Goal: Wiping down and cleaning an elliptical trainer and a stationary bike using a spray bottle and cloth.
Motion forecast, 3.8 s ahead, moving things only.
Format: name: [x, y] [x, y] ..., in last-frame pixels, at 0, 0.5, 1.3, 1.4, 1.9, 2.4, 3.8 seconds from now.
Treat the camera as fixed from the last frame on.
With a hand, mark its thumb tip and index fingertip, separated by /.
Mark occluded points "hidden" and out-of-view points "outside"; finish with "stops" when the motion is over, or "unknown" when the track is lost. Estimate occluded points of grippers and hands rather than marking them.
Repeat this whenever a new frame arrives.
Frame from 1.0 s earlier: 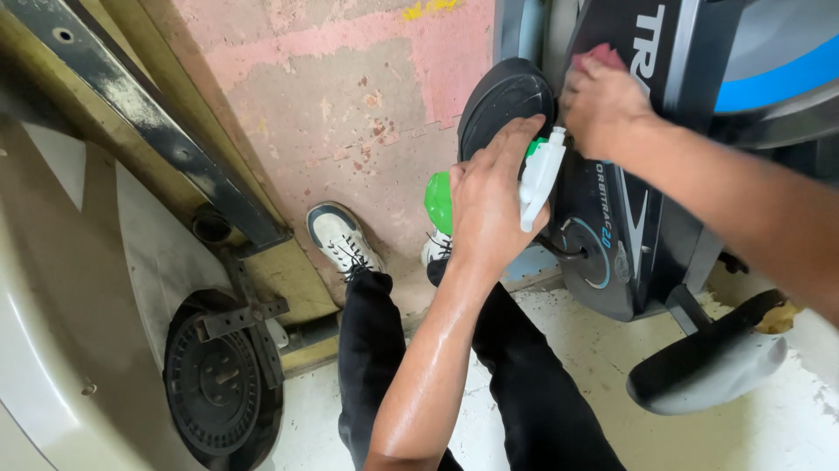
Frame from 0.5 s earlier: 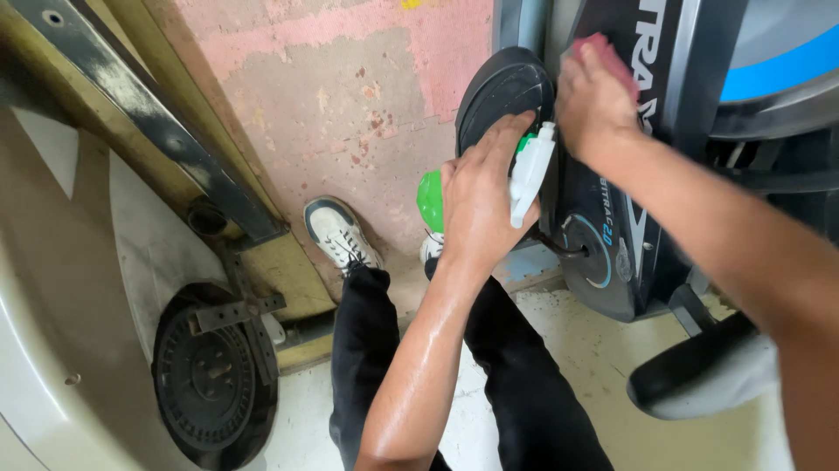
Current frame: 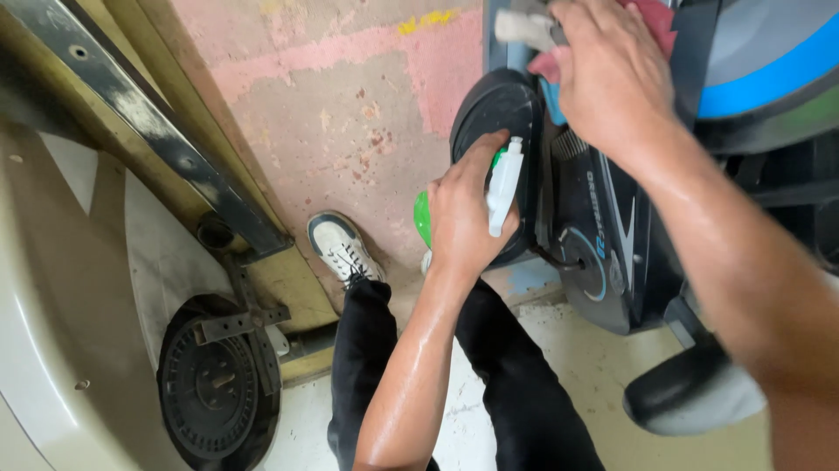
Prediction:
green spray bottle with white trigger: [472, 203] [459, 131] [448, 111] [448, 117] [408, 243] outside outside
red multicolored cleaning cloth: [590, 39] outside outside outside [490, 64] [513, 81] outside
left hand: [500, 196]/[503, 132] [487, 126]/[494, 57] [478, 106]/[484, 25] [478, 111]/[483, 31] [444, 234]/[443, 153] outside/[302, 425] outside
right hand: [567, 65]/[559, 30] [476, 18]/outside outside outside [501, 64]/outside [544, 42]/[546, 5] outside

